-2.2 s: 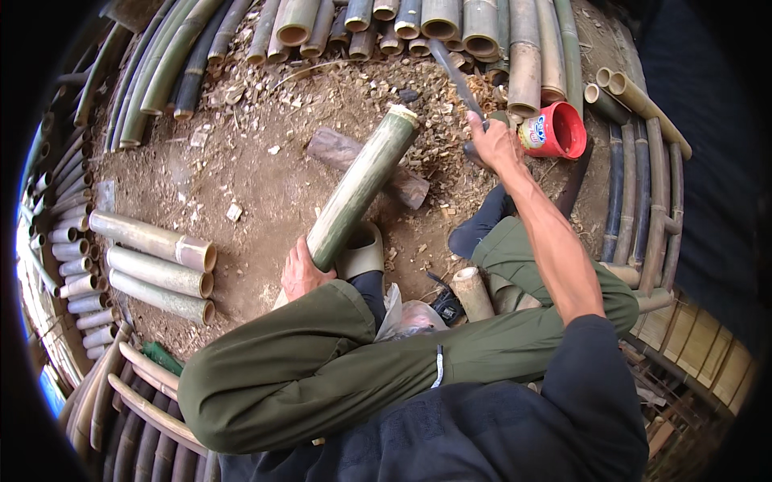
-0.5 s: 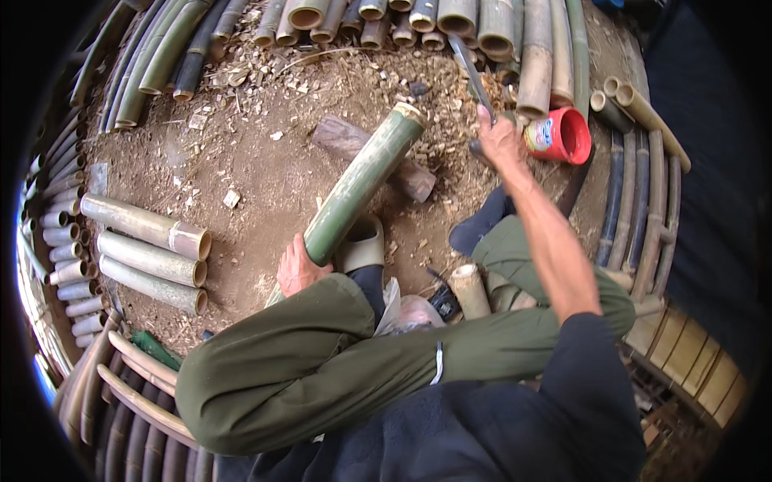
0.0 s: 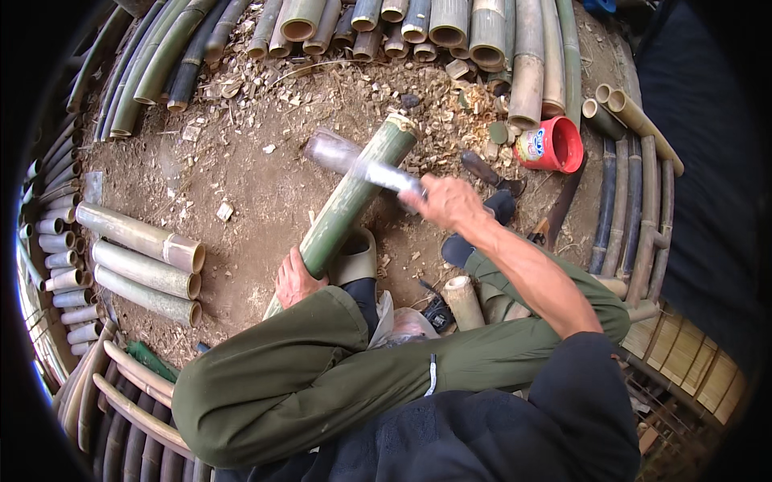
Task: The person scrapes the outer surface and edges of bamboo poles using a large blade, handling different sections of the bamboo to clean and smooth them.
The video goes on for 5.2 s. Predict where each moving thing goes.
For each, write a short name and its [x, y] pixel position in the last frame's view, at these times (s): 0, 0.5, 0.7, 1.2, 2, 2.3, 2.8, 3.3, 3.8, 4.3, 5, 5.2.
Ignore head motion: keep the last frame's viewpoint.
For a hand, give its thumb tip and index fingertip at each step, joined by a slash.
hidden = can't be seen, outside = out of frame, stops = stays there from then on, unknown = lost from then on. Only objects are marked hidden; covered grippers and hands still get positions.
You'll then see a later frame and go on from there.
green bamboo pole: [339, 214] [337, 213] [338, 210] [324, 221] [333, 228] [333, 228] [274, 238] [290, 262] [294, 257] stops
large machete: [386, 176] [379, 191] [431, 120] [392, 147] [458, 147] [451, 151] [438, 145] [441, 159] [452, 150] [388, 181] [393, 190] [377, 154]
wooden chopping block: [363, 169] [363, 169] [363, 169] [363, 169] [363, 169] [363, 169] [367, 168] [382, 206] stops
pale scraped bamboo tube: [147, 296] [147, 296] [147, 296] [147, 296] [129, 294] [136, 285] stops
left hand: [320, 267]/[294, 241] [317, 272]/[293, 241] [317, 269]/[293, 238] [316, 275]/[293, 238] [156, 293]/[169, 279] [314, 251]/[274, 218] [273, 272]/[255, 224] [286, 289]/[276, 244] [320, 265]/[327, 216] [329, 265]/[326, 226] stops
right hand: [403, 195]/[434, 199] [403, 202]/[431, 195] [442, 147]/[462, 162] [421, 172]/[441, 168] [461, 157]/[460, 181] [445, 181]/[462, 164] [397, 208]/[416, 170] [434, 202]/[453, 183] [460, 192]/[467, 185] [420, 220]/[425, 203] [419, 222]/[424, 210] [411, 220]/[420, 196]

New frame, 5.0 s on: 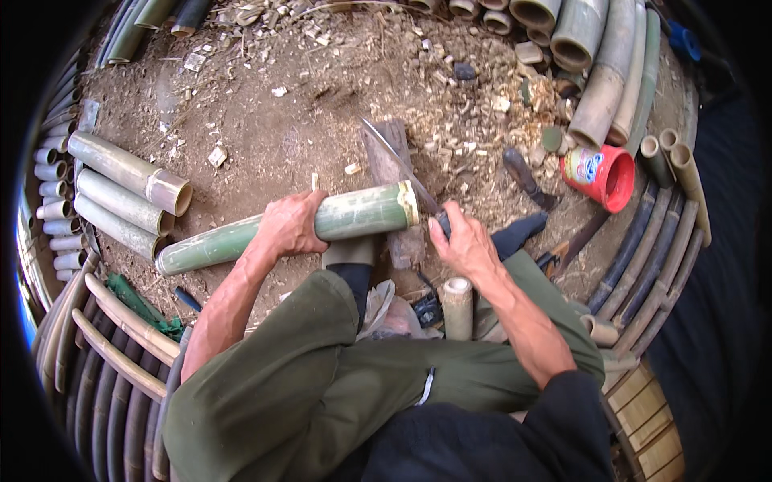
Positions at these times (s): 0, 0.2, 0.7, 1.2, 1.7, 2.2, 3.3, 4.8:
large machete: [413, 181] [405, 145] [403, 174] [394, 155] [403, 181] [390, 169] [391, 169] [404, 173]
left hand: [321, 246]/[323, 200] [320, 245]/[321, 199] [320, 243]/[323, 197] [321, 246]/[322, 199] [302, 253]/[323, 196] [306, 249]/[318, 196] [309, 251]/[317, 197] [295, 250]/[313, 194]

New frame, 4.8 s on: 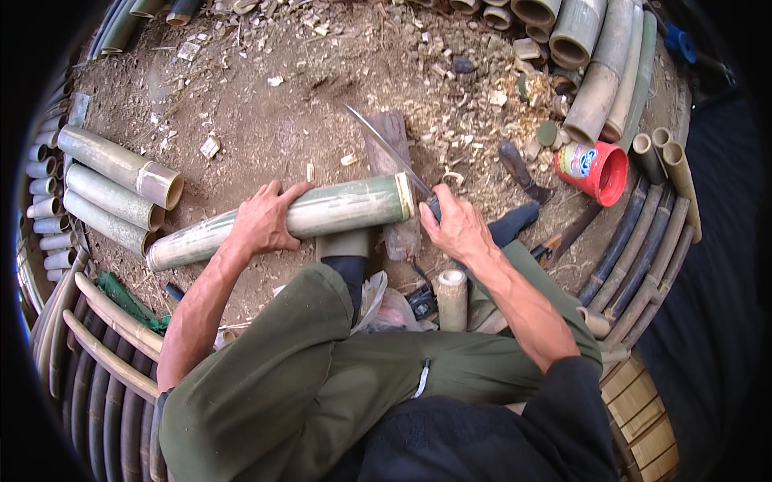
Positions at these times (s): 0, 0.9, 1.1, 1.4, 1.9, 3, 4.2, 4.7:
large machete: [402, 164] [406, 138] [404, 162] [406, 167] [400, 156] [410, 165] [400, 155] [410, 172]
left hand: [289, 243]/[308, 186] [293, 244]/[302, 190] [296, 242]/[301, 188] [283, 248]/[299, 190] [283, 242]/[298, 187] [286, 248]/[295, 190] [277, 244]/[293, 187] [276, 245]/[288, 192]
right hand: [425, 209]/[438, 199] [425, 204]/[439, 182] [426, 208]/[438, 198] stops

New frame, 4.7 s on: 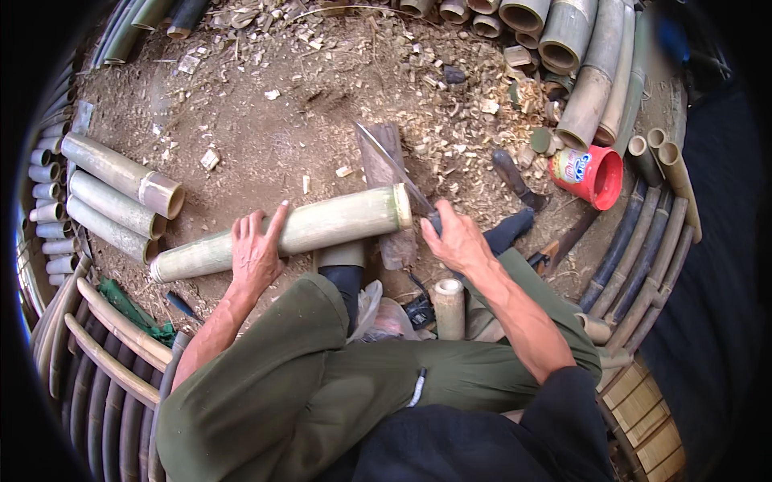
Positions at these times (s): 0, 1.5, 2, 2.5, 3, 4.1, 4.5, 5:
large machete: [403, 177] [404, 167] [395, 161] [396, 146] [392, 167] [402, 170] [404, 166] [406, 136]

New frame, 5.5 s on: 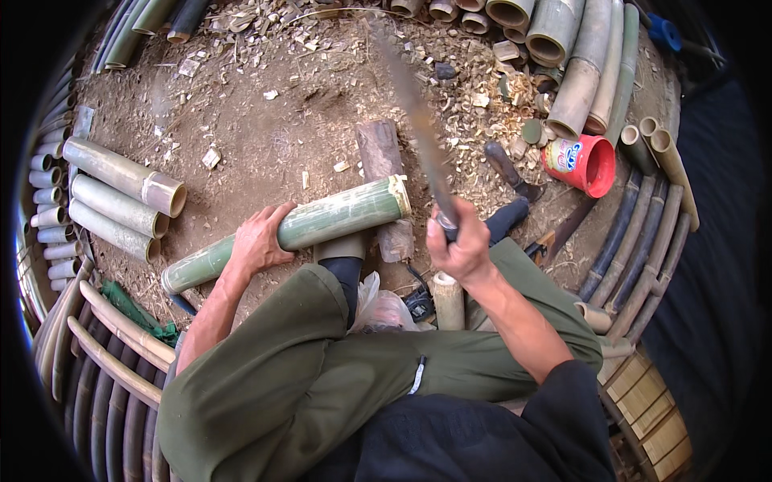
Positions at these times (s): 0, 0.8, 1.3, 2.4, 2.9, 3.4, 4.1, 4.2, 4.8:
green bamboo pole: [286, 231] [191, 199] [123, 228] [232, 217] [221, 228] [216, 224] [211, 222] [216, 225] [208, 235]
large machete: [426, 142] [435, 139] [443, 143] [223, 326] [241, 386] [244, 431] [228, 412] [235, 388] [222, 385]
left hand: [288, 256]/[292, 204] [207, 223]/[182, 200] [95, 244]/[120, 187] [202, 279]/[291, 266] [191, 281]/[272, 269] [185, 280]/[257, 259] [185, 286]/[253, 256] [178, 284]/[252, 257] [178, 287]/[245, 257]
right hand: [422, 217]/[437, 199] [434, 192]/[455, 168] [438, 197]/[455, 173] [354, 359]/[361, 349] [343, 377]/[349, 375] [330, 377]/[337, 372] [320, 384]/[328, 378] [324, 374]/[330, 363] [311, 382]/[320, 367]

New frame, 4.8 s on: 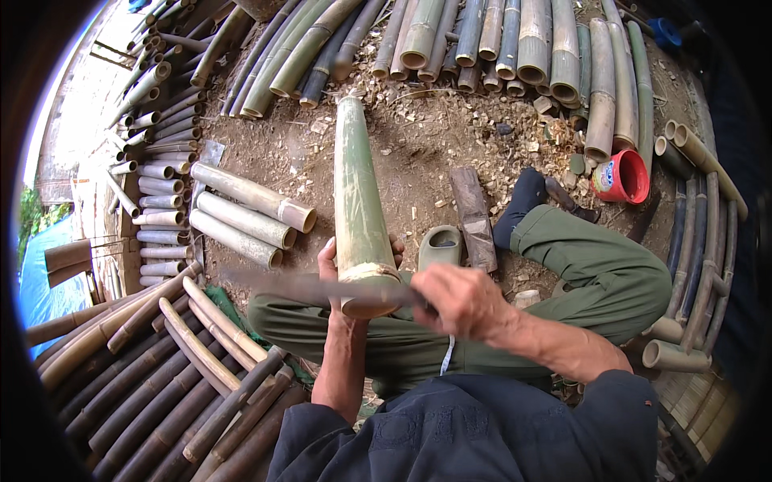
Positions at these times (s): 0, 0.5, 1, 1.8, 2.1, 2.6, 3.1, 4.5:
green bamboo pole: [359, 199] [352, 193] [347, 193] [342, 199] [338, 194] [336, 196] [336, 197] [381, 190]
large machete: [344, 290] [358, 240] [352, 228] [337, 271] [326, 280] [336, 257] [369, 229] [360, 262]
left hand: [328, 230]/[381, 218] [315, 223]/[370, 213] [317, 233]/[361, 213] [308, 226]/[363, 208] [299, 230]/[351, 209] [308, 224]/[352, 203] [302, 227]/[347, 206] [340, 220]/[399, 218]
right hand: [413, 301]/[423, 280] [416, 285]/[426, 269] [413, 276]/[421, 255] [398, 286]/[410, 269] [398, 283]/[408, 269] [401, 271]/[408, 255] [407, 257]/[419, 244] [429, 300]/[433, 275]

